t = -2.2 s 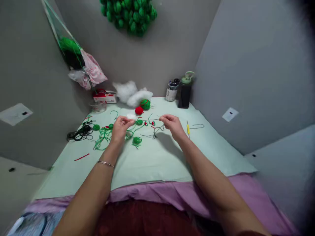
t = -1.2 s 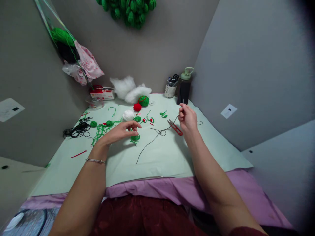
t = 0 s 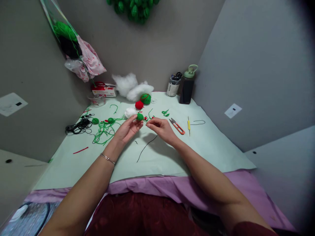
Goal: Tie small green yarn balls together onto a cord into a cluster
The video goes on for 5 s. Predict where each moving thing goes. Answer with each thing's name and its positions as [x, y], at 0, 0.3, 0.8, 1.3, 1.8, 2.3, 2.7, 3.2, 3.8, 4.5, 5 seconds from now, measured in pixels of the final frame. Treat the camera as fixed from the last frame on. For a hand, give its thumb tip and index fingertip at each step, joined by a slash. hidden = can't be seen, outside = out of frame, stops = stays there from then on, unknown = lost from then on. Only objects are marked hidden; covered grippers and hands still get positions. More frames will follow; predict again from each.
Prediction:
small green yarn ball: [140, 117] [141, 118] [145, 121] [145, 119] [148, 116] [146, 118] [144, 119] [142, 119] [142, 118] [142, 118] [146, 121]
left hand: [139, 115]/[139, 116] [139, 116]/[139, 117] [146, 120]/[143, 120] [142, 116]/[144, 118] [145, 123]/[144, 125] [132, 111]/[130, 114] [145, 121]/[144, 117] [145, 119]/[144, 116] [143, 117]/[144, 116] [143, 117]/[143, 116] [148, 122]/[145, 119]

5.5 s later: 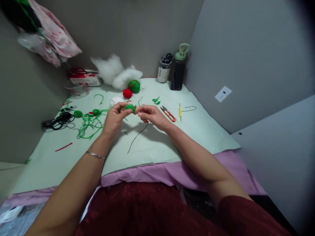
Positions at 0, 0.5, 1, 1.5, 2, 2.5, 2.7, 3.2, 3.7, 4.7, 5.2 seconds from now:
small green yarn ball: [130, 109] [132, 112] [132, 111] [135, 114] [137, 117] [135, 121] [135, 121] [138, 117] [134, 116] [126, 113] [133, 114]
black cord with needle: [142, 130] [141, 130] [141, 129] [140, 129] [139, 131] [139, 132] [139, 133] [140, 127] [146, 117] [159, 101] [143, 115]
left hand: [133, 110]/[130, 106] [139, 115]/[133, 110] [137, 114]/[132, 110] [142, 118]/[135, 113] [142, 121]/[139, 115] [140, 126]/[135, 122] [139, 126]/[135, 122] [141, 121]/[139, 119] [136, 112]/[140, 113] [126, 107]/[131, 107] [135, 113]/[139, 111]
right hand: [136, 114]/[136, 114] [136, 115]/[139, 115] [139, 115]/[139, 115] [140, 116]/[137, 111] [138, 120]/[137, 118] [142, 118]/[141, 120] [139, 121]/[138, 121] [163, 87]/[164, 91] [162, 92]/[164, 95] [181, 91]/[178, 94] [141, 107]/[139, 109]

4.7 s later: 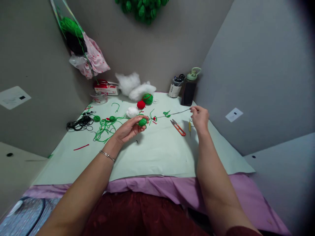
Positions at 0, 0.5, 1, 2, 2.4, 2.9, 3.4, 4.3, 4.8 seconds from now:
small green yarn ball: [142, 123] [149, 125] [151, 127] [148, 133] [148, 133] [148, 133] [148, 133] [148, 133] [148, 124]
black cord with needle: [170, 115] [156, 126] [159, 133] [161, 131] [160, 132] [158, 133] [157, 133] [163, 127] [162, 126]
left hand: [143, 118]/[147, 118] [150, 124]/[153, 122] [153, 130]/[153, 124] [151, 132]/[151, 124] [150, 123]/[148, 127] [149, 122]/[149, 121] [150, 127]/[146, 128] [147, 120]/[144, 118] [150, 129]/[150, 121]
right hand: [192, 108]/[189, 110] [155, 119]/[152, 120] [157, 120]/[157, 125] [157, 121]/[157, 127] [157, 120]/[157, 126] [148, 131]/[148, 135] [154, 125]/[154, 131] [162, 116]/[159, 120] [162, 119]/[156, 119]

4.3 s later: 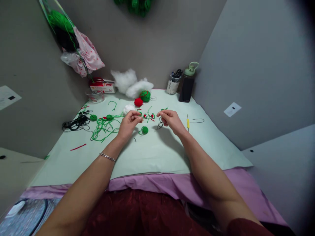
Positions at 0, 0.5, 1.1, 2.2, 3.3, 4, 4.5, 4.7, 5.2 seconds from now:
small green yarn ball: [145, 130] [145, 122] [143, 117] [141, 117] [142, 118] [147, 113] [143, 117] [143, 117] [146, 120]
black cord with needle: [160, 125] [160, 123] [155, 128] [155, 126] [153, 129] stops
left hand: [144, 118]/[141, 115] [148, 126]/[148, 119] [143, 117]/[145, 112] [144, 121]/[143, 113] [145, 122]/[145, 114] [133, 111]/[137, 109] [146, 117]/[145, 115] [145, 118]/[145, 114] [148, 123]/[147, 116]
right hand: [159, 113]/[156, 117] [160, 116]/[154, 116] [150, 120]/[149, 122] [153, 116]/[152, 119] [150, 123]/[150, 126] [151, 116]/[152, 119] [148, 120]/[148, 123] [149, 121]/[147, 122] [148, 123]/[150, 123]

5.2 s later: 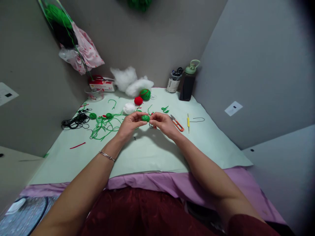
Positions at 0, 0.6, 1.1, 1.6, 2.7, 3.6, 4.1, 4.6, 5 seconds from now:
small green yarn ball: [146, 119] [147, 120] [148, 122] [147, 128] [150, 127] [142, 122] [139, 120] [136, 118] [140, 122]
black cord with needle: [152, 126] [151, 126] [153, 128] [154, 128] [156, 130] [161, 118] [158, 115] [153, 112] [148, 127]
left hand: [148, 122]/[147, 115] [150, 124]/[149, 117] [150, 126]/[151, 119] [150, 132]/[149, 127] [154, 129]/[153, 127] [145, 118]/[147, 123] unknown
right hand: [148, 121]/[151, 121] [150, 123]/[151, 122] [150, 125]/[150, 123] [154, 124]/[151, 125] [150, 122]/[150, 124] [187, 104]/[191, 103] unknown

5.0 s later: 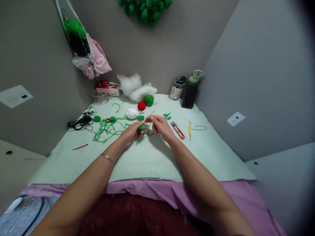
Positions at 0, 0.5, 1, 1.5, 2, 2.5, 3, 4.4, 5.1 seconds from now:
small green yarn ball: [142, 127] [142, 128] [143, 128] [143, 129] [142, 127] [148, 126] [148, 127] [140, 117] [140, 116]
black cord with needle: [150, 132] [158, 128] [169, 113] [161, 117] [153, 129] [154, 124] [154, 125] [147, 136] [146, 136]
left hand: [146, 120]/[147, 128] [146, 121]/[148, 129] [146, 121]/[148, 129] [147, 122]/[148, 127] [146, 120]/[147, 123] [148, 129]/[151, 123] [151, 129]/[150, 125] [144, 120]/[140, 114] [144, 120]/[139, 115]
right hand: [149, 117]/[148, 121] [162, 112]/[162, 118] [181, 105]/[182, 106] [172, 109]/[168, 109] [150, 123]/[151, 129] [153, 119]/[155, 124] [155, 116]/[157, 123] [149, 121]/[150, 124] [147, 123]/[148, 126]

